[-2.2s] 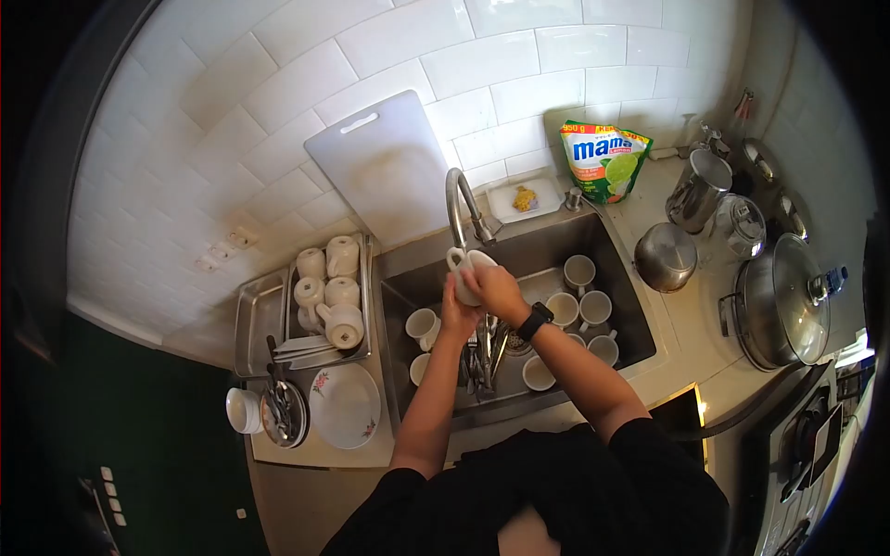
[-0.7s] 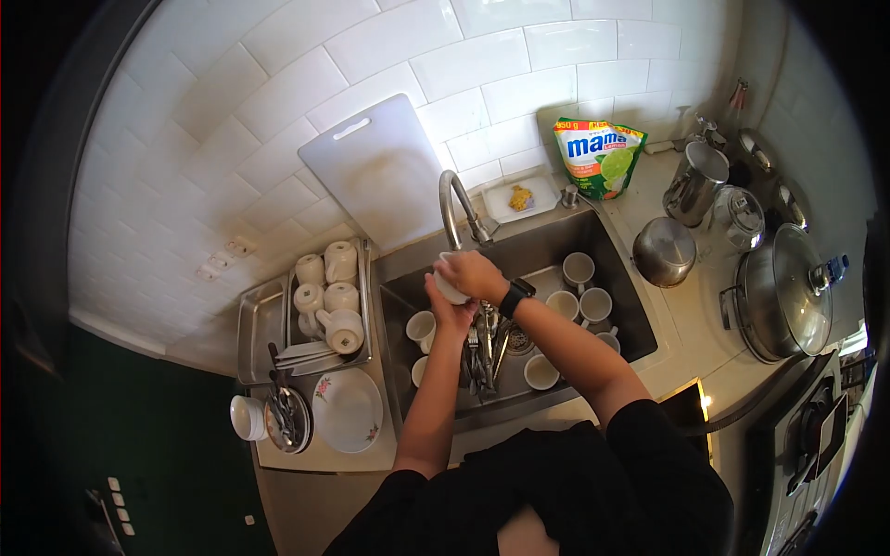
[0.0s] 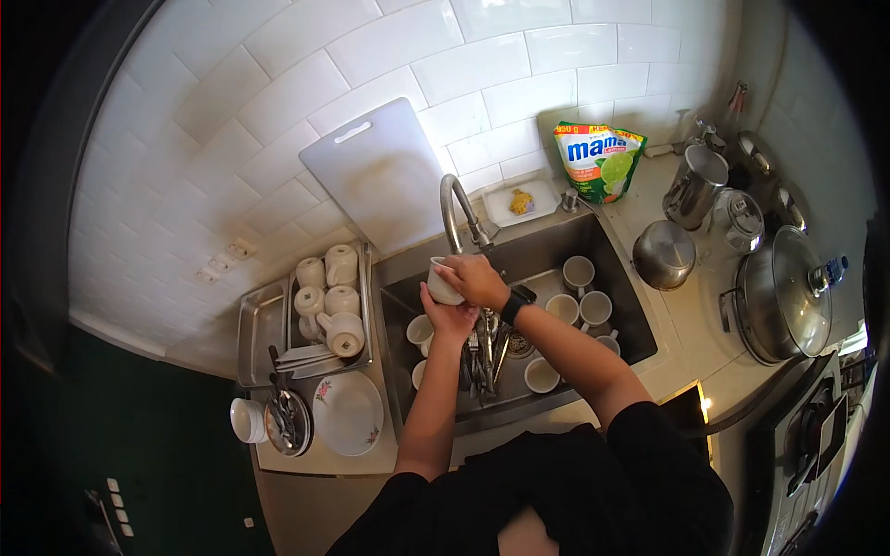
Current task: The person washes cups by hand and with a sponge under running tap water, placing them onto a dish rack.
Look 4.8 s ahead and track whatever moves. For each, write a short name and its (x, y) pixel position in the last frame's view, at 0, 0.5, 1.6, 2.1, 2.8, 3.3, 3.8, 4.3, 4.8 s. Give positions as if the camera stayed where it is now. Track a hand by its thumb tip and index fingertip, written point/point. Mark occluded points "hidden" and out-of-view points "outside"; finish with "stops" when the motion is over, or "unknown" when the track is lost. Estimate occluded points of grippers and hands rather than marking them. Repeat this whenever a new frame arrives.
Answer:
white ceramic cup: (445, 282) (487, 282) (479, 281) (481, 287) (470, 282) (459, 288) (456, 287) (457, 287) (465, 288)
left hand: (419, 285)/(453, 274) (488, 273)/(487, 261) (458, 257)/(454, 264) (466, 267)/(460, 265) (445, 269)/(474, 274) (435, 279)/(465, 276) (434, 285)/(468, 281) (434, 285)/(459, 280) (446, 279)/(480, 279)
right hand: (438, 275)/(445, 270) (500, 259)/(485, 266) (470, 294)/(471, 289) (478, 293)/(484, 285) (458, 306)/(469, 295) (450, 282)/(464, 286) (449, 289)/(463, 289) (456, 312)/(457, 279) (471, 286)/(465, 275)

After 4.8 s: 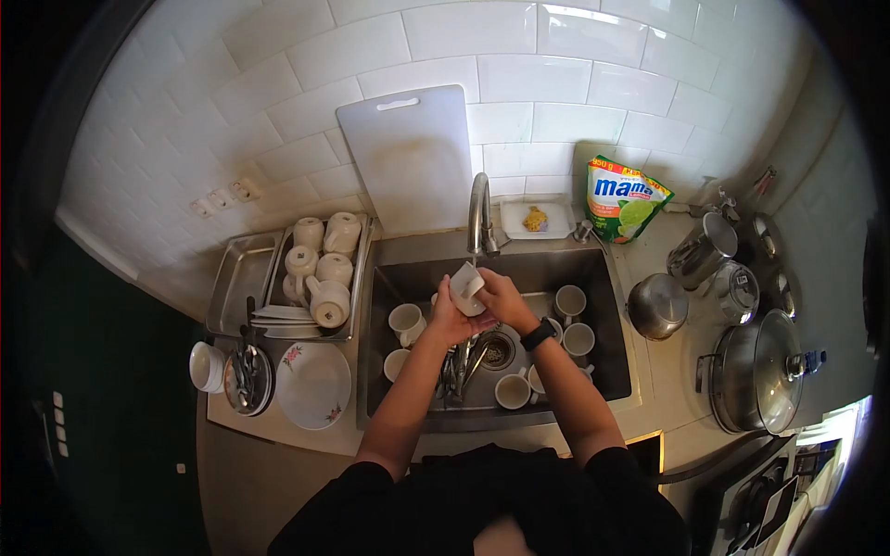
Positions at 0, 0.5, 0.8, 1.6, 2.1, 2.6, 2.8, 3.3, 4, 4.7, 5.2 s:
white ceramic cup: (467, 289) (468, 291) (492, 290) (480, 282) (474, 293) (469, 292) (458, 285) stops
left hand: (450, 275)/(482, 284) (461, 277)/(454, 275) (498, 275)/(495, 268) (453, 279)/(479, 286) (452, 283)/(474, 282) (448, 280)/(471, 278) (435, 280)/(467, 286) (436, 279)/(465, 278) (497, 286)/(497, 279) (437, 277)/(463, 278) (437, 280)/(460, 274)
right hand: (474, 288)/(470, 276) (473, 280)/(463, 281) (501, 262)/(487, 265) (466, 287)/(472, 287) (470, 275)/(478, 288) (460, 269)/(467, 273) (452, 287)/(463, 290) (456, 307)/(461, 296) (502, 275)/(487, 276) (457, 287)/(463, 289) (459, 261)/(461, 265)

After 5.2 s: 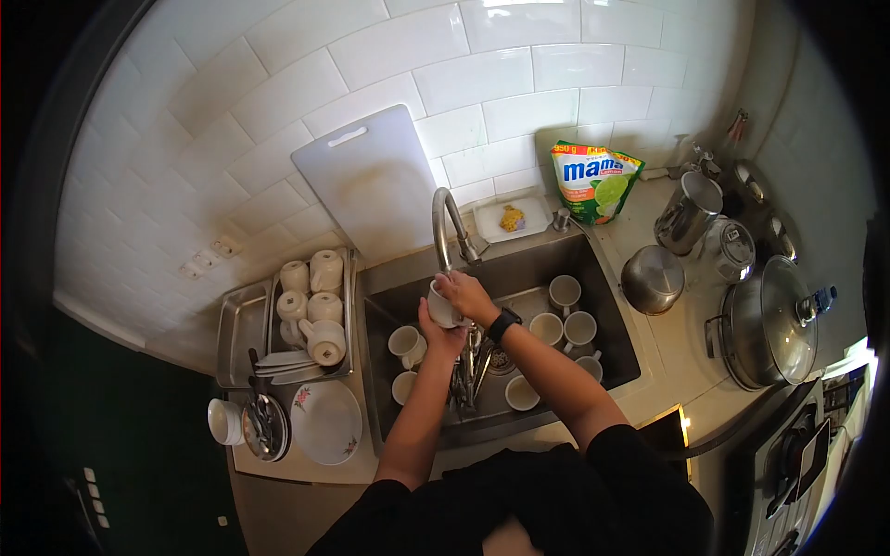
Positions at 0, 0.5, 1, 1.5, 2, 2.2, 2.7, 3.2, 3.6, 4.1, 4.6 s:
white ceramic cup: (444, 303) (467, 313) (453, 298) (458, 301) (463, 335) (457, 347) (445, 378) (419, 386) (266, 323) (259, 299) (268, 304)
left hand: (421, 301)/(444, 290) (441, 301)/(463, 293) (422, 291)/(456, 280) (426, 295)/(456, 284) (466, 329)/(445, 315) (467, 353)/(447, 328) (457, 392)/(444, 359) (431, 405)/(418, 368) (288, 330)/(257, 303) (259, 286)/(246, 283) (264, 287)/(261, 293)
right hand: (438, 279)/(442, 282) (476, 311)/(483, 314) (502, 271)/(489, 243) (506, 273)/(494, 247) (482, 320)/(471, 326) (484, 343)/(478, 347) (499, 367)/(498, 360) (474, 380)/(477, 372) (458, 370)/(460, 363) stops

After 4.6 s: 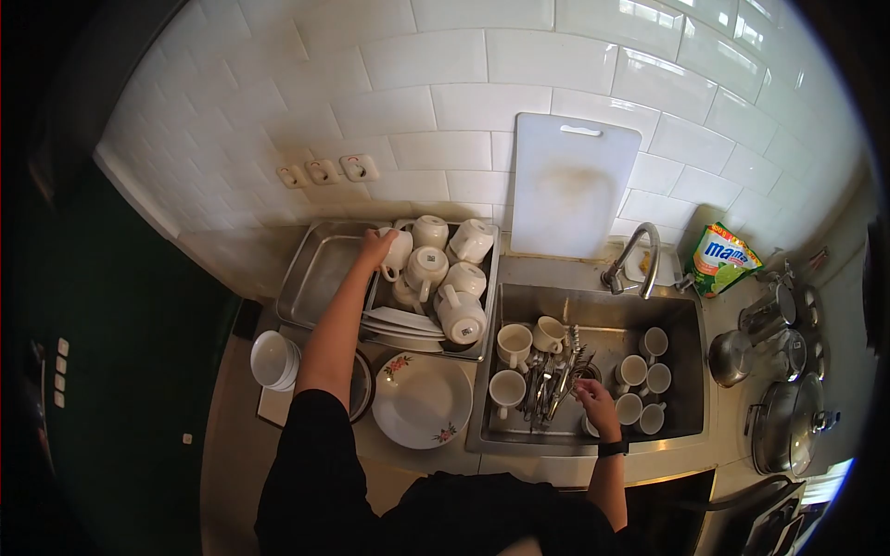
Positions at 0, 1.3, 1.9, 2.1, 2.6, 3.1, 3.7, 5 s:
white ceramic cup: (631, 370) (631, 370) (632, 369) (630, 370) (628, 350) (592, 351) (595, 332) (596, 330)
left hand: (397, 231)/(380, 234) (516, 327)/(517, 315) (561, 416)/(561, 411) (570, 405)/(569, 400) (604, 385)/(600, 375) (603, 348)/(581, 342) (597, 333)/(591, 317) (583, 320)/(605, 320)
right hand: (580, 389)/(579, 382) (573, 389)/(573, 381) (627, 381)/(636, 366) (629, 378)/(641, 354) (626, 365)/(640, 336) (621, 322)/(613, 319) (618, 285)/(615, 282) (618, 359)/(620, 349)

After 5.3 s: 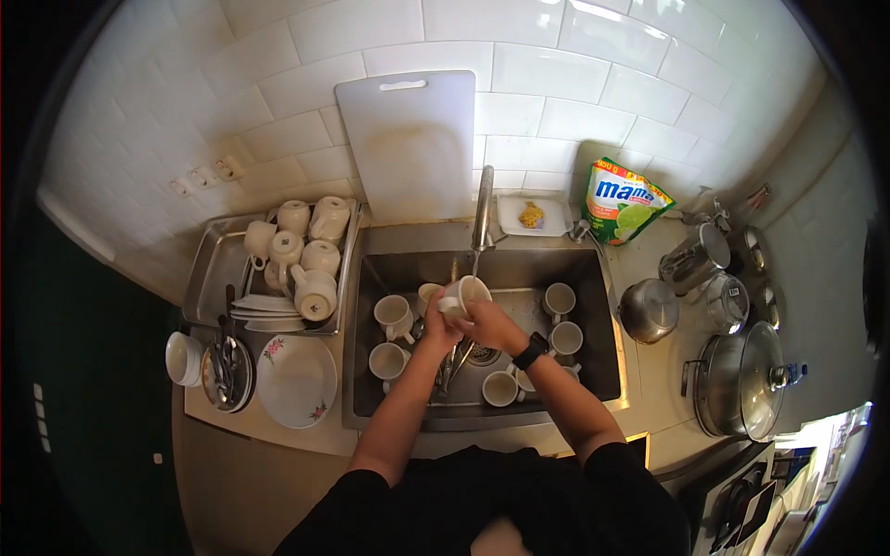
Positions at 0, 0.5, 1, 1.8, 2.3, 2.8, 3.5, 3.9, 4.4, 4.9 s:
white ceramic cup: (466, 299) (460, 293) (471, 300) (465, 281) (463, 281) (466, 296) (461, 303) (484, 296) (457, 293) (465, 314)
left hand: (441, 289)/(460, 284) (434, 284)/(461, 285) (468, 283)/(457, 285) (459, 264)/(454, 261) (440, 270)/(460, 272) (441, 282)/(462, 284) (470, 299)/(449, 282) (486, 293)/(471, 271) (426, 279)/(460, 276) (467, 303)/(451, 289)
right hand: (454, 321)/(457, 308) (455, 311)/(461, 305) (481, 281)/(472, 289) (479, 269)/(464, 273) (453, 310)/(466, 303) (460, 293)/(467, 288) (474, 284)/(478, 289) (497, 286)/(491, 294) (493, 260)/(490, 242) (508, 273)/(502, 251)

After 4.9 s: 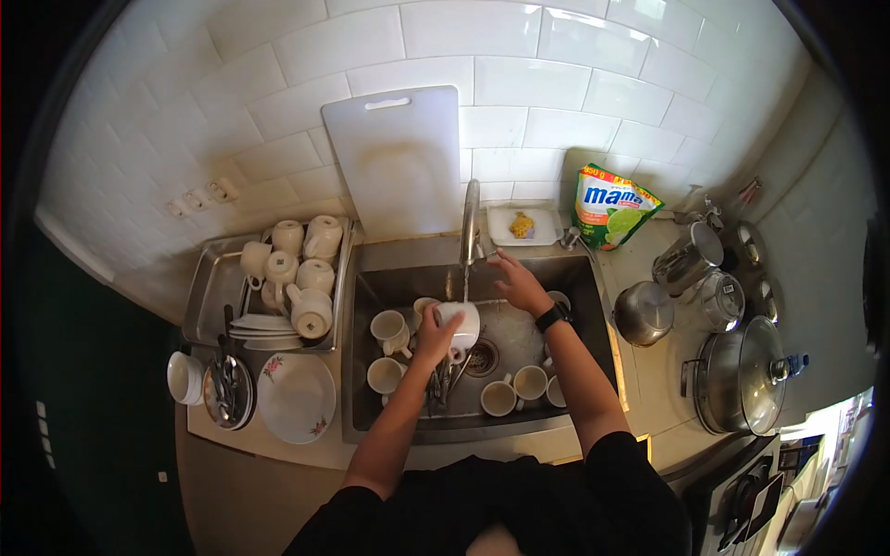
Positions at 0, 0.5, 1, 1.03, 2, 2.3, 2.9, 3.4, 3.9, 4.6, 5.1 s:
white ceramic cup: (458, 327) (451, 355) (435, 358) (435, 359) (425, 354) (416, 347) (423, 341) (419, 339) (432, 349) stops
small yellow sponge: (521, 225) (517, 218) (514, 212) (512, 210) (513, 200) (514, 214) hidden hidden hidden hidden hidden
left hand: (460, 316)/(444, 302) (464, 370)/(446, 335) (444, 363)/(422, 335) (444, 363)/(422, 335) (433, 356)/(409, 330) (407, 339)/(404, 327) (397, 330)/(420, 326) (398, 339)/(416, 324) (405, 333)/(440, 349) (400, 337)/(433, 340) (405, 333)/(437, 336)
right hand: (499, 284)/(493, 262) (512, 221)/(514, 219) (514, 217)/(513, 212) (514, 216)/(512, 210) (516, 200)/(516, 200) (511, 212)/(519, 206) (416, 370)/(417, 352) (417, 365)/(420, 343) (437, 382)/(430, 360) (438, 379)/(434, 359) (430, 381)/(427, 357)

